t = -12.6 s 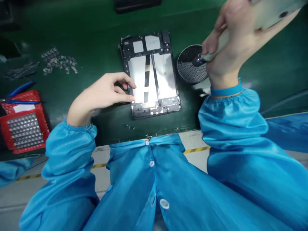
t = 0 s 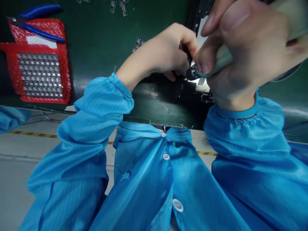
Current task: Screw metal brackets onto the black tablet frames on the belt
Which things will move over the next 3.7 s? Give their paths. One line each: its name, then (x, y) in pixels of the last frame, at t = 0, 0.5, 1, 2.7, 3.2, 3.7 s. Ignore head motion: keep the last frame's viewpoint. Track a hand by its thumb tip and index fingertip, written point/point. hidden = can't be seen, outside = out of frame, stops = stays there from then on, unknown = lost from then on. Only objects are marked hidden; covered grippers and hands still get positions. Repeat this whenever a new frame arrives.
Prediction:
black tablet frame on foam pad: (207, 48) (214, 47) (230, 47) hidden hidden hidden
small sheet of metal brackets: (139, 45) (139, 45) (139, 45) (139, 45) (139, 45) (144, 52)
left hand: (186, 71)/(198, 64) (181, 66)/(193, 48) (192, 90)/(205, 77) outside (232, 108)/(230, 111) (143, 41)/(147, 20)

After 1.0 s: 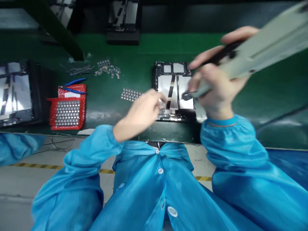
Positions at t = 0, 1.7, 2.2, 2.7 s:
grey electric screwdriver: (250, 56) hidden (270, 62) (266, 65)
black tablet frame on foam pad: (124, 16) (143, 28) (177, 81) (177, 81)
left hand: (163, 114)/(168, 106) (142, 58)/(137, 59) (190, 123)/(191, 125) (131, 89)/(133, 80)

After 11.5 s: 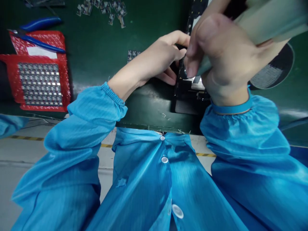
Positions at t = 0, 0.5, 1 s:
black tablet frame on foam pad: (205, 51) (216, 52) outside
left hand: (181, 58)/(195, 54) (200, 114)/(224, 88) outside

